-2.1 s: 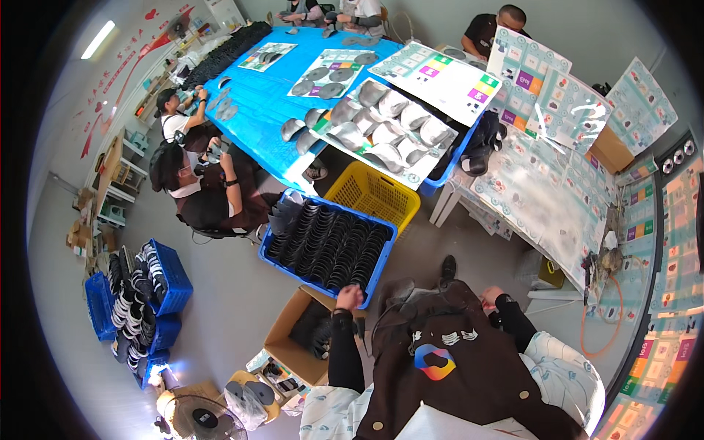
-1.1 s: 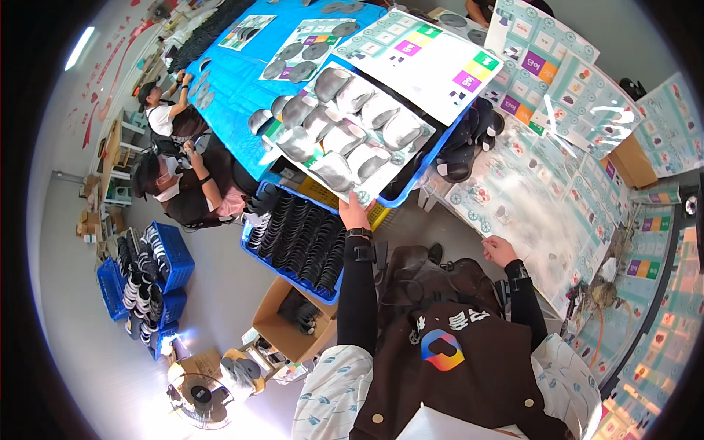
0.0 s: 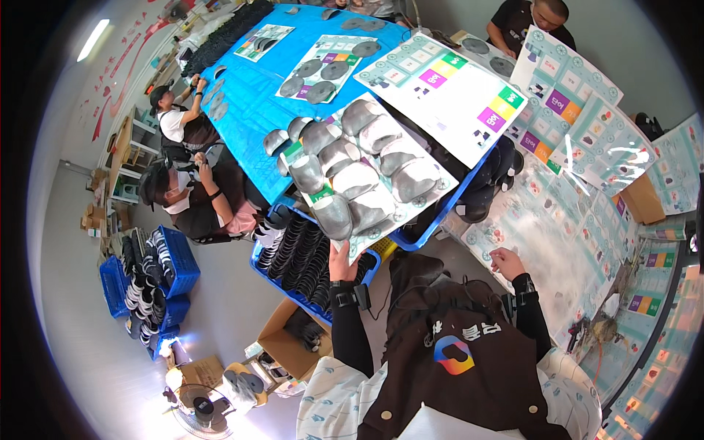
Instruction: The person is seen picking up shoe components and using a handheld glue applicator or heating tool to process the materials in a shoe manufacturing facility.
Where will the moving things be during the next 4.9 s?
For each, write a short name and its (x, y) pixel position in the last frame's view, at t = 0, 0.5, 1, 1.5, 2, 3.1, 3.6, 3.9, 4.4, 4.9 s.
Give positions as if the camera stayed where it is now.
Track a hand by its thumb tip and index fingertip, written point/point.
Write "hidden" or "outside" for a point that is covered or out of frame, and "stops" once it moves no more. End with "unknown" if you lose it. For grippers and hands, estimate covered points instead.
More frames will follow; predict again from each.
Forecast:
printed board loaded with grey shoe toe caps: (365, 172) (351, 174) (279, 103) (239, 53) (253, 42) (263, 79) (266, 76) (264, 75) (276, 70) (276, 70)
left hand: (345, 239)/(343, 229) (344, 245)/(339, 236) (288, 174)/(280, 166) (237, 102)/(231, 96) (248, 80)/(241, 74) (264, 101)/(259, 98) (264, 91)/(259, 89) (262, 101)/(256, 97) (230, 113)/(235, 109) (298, 190)/(300, 184)
right hand: (492, 253)/(491, 254) (487, 245)/(485, 244) (456, 235)/(452, 229) (326, 225)/(326, 188) (299, 177)/(300, 168) (336, 226)/(330, 210) (315, 173)/(319, 171) (309, 181)/(318, 179) (322, 241)/(318, 240) (402, 207)/(396, 207)

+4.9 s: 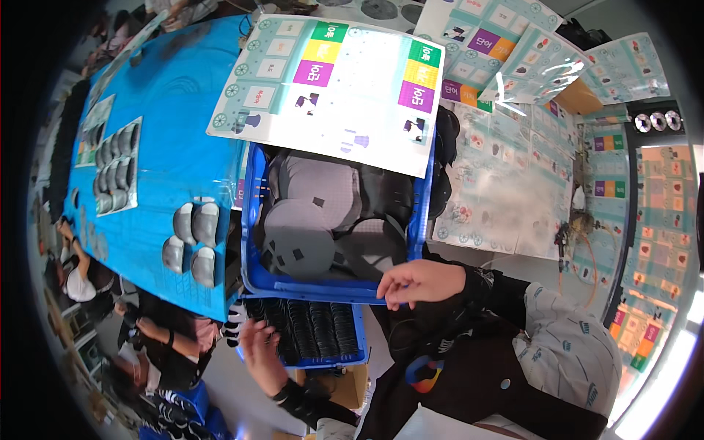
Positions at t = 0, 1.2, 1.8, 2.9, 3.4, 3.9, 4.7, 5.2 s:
printed board with coloured labels: (332, 91) (337, 85) (313, 249) (321, 247) (331, 250) (337, 254) stops
black shoe toe cap: hidden hidden hidden hidden hidden (409, 196) (427, 222) (440, 244)
left hand: (259, 332)/(251, 319) (356, 150)/(349, 154) (359, 336)/(349, 332) (358, 316)/(354, 308) (356, 331)/(359, 310) (381, 354)/(380, 343) (419, 325)/(414, 317) (427, 303)/(414, 295)
right hand: (394, 296)/(382, 294) (506, 244)/(500, 246) (422, 157)/(421, 163) (439, 144)/(434, 139) (449, 169)/(445, 166) (434, 179)/(431, 174) (433, 220)/(430, 216) (443, 233)/(445, 232)

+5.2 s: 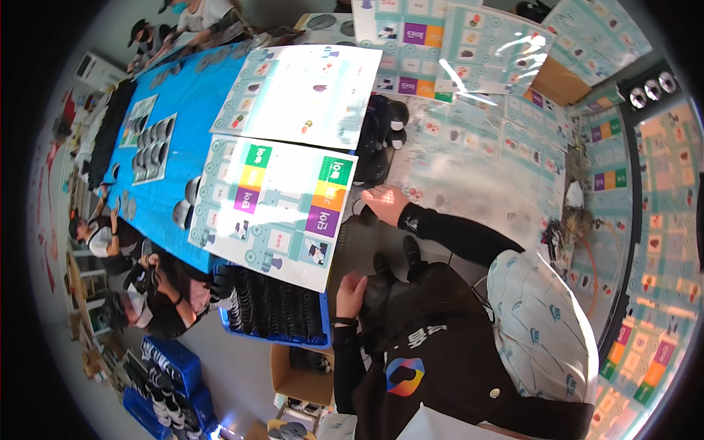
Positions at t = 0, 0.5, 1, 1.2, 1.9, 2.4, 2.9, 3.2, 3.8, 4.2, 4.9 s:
black shoe toe cap: (368, 209) (447, 233) (534, 226) (532, 227) (528, 217) (531, 192) (530, 189) (531, 191) (531, 191) (533, 191) (537, 189)
glue spray gun with hoses: (552, 235) (552, 235) (552, 235) (552, 235) (546, 232) (569, 227) (562, 199) (562, 198) (566, 202) (560, 209) (564, 205)
left hand: (366, 275)/(359, 267) (438, 231)/(433, 227) (521, 228)/(514, 223) (521, 229)/(513, 223) (513, 208)/(504, 206) (517, 185)/(509, 183) (513, 181)/(506, 180) stops
right hand: (372, 199)/(373, 198) (510, 250)/(514, 242) (528, 235)/(530, 225) (525, 233)/(527, 227) (541, 246)/(548, 235) (564, 241)/(560, 231) (558, 208)/(556, 205) (557, 208)/(555, 205) (560, 212)/(556, 210) (555, 217)/(551, 215) (557, 215)/(552, 209)

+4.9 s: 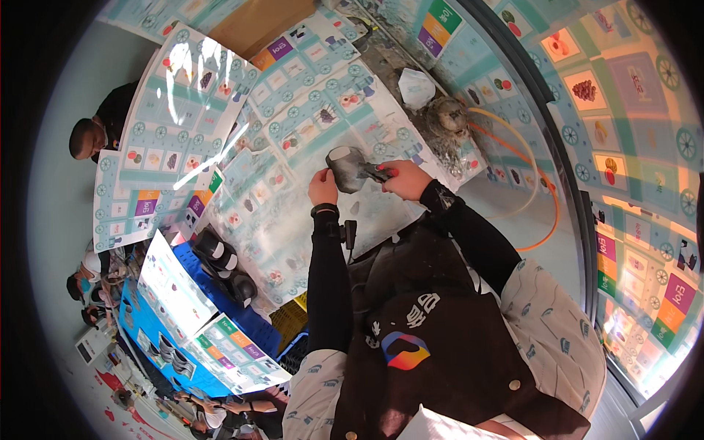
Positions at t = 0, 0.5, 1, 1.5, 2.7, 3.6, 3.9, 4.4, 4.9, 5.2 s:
printed board with coloured labels: hidden (182, 298) (182, 298) (182, 298) (182, 298) (182, 298) (182, 298) (181, 294) (173, 277) (173, 269)
black shoe toe cap: (347, 168) (349, 168) (349, 168) (349, 168) (343, 161) (231, 361) (266, 373) (264, 365) (250, 381) (198, 363)
glue spray gun with hoses: (377, 173) (364, 162) (366, 156) (374, 165) (422, 163) (414, 188) stops
left hand: (330, 167)/(329, 168) (309, 181)/(310, 179) (293, 192)/(295, 189) (296, 179)/(291, 181) (357, 161)/(310, 168) (248, 346)/(224, 367) (268, 375)/(263, 378) (265, 371)/(266, 368) (253, 379)/(247, 388) (207, 357)/(189, 368)
right hand: (388, 181)/(381, 172) (374, 168)/(366, 158) (375, 166)/(367, 162) (385, 174)/(373, 163) (426, 177)/(425, 161) (328, 224)/(324, 219) (219, 306)/(218, 302) (205, 290)/(211, 287) (192, 259)/(195, 254) (197, 246)/(199, 240)

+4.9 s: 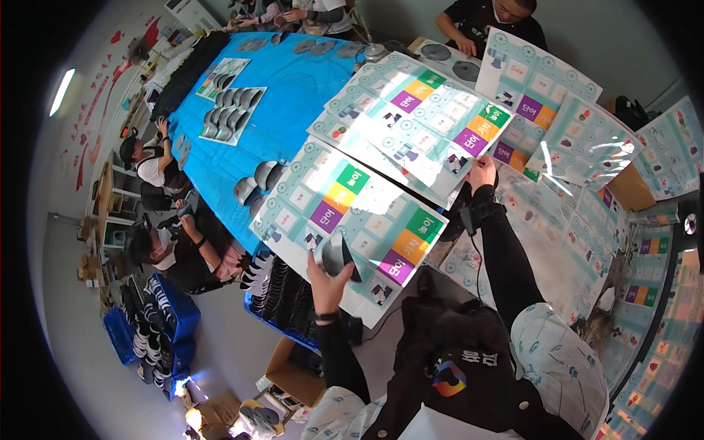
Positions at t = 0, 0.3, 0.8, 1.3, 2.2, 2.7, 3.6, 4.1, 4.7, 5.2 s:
black shoe toe cap: (340, 257) (324, 163) (328, 150) (322, 159) stops
black shoe toe cap: hidden hidden hidden (477, 230) (465, 225) (522, 301) (555, 298) (566, 293) stops
glue spray gun with hoses: (581, 335) (581, 335) (581, 335) (581, 335) (581, 335) (581, 335) (574, 332) (588, 332) (593, 311) (591, 317)
left hand: (349, 264)/(309, 249) (336, 176)/(304, 144) (338, 165)/(311, 132) (458, 262)/(455, 246) (458, 231)/(457, 228) (520, 289)/(529, 285) (551, 293)/(547, 286) (563, 288)/(559, 279) unknown
right hand: (472, 155)/(474, 156) (484, 160)/(490, 162) (477, 167)/(488, 156) (537, 290)/(535, 284) (552, 349)/(551, 345) (549, 326)/(564, 310) (570, 342)/(579, 336) (584, 341)/(585, 336) (592, 319)/(591, 314) (591, 324)/(589, 318)

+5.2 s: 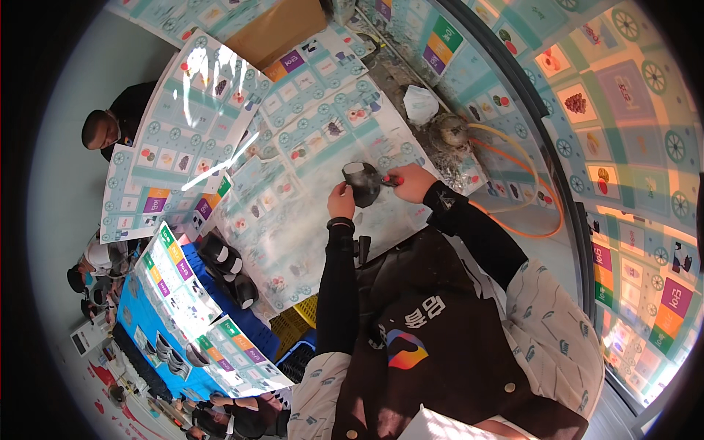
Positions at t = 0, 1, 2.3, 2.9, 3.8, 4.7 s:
glue spray gun with hoses: (387, 180) (394, 180) (390, 188) (392, 198) (377, 176) (426, 180)
left hand: (348, 183)/(346, 180) (347, 183)/(345, 178) (345, 184)/(345, 179) (354, 180)/(345, 179) (305, 213)/(304, 210) (372, 172)/(325, 177)
right hand: (398, 183)/(393, 179) (406, 185)/(402, 181) (404, 194)/(397, 188) (404, 197)/(402, 193) (385, 184)/(375, 175) (430, 195)/(431, 176)

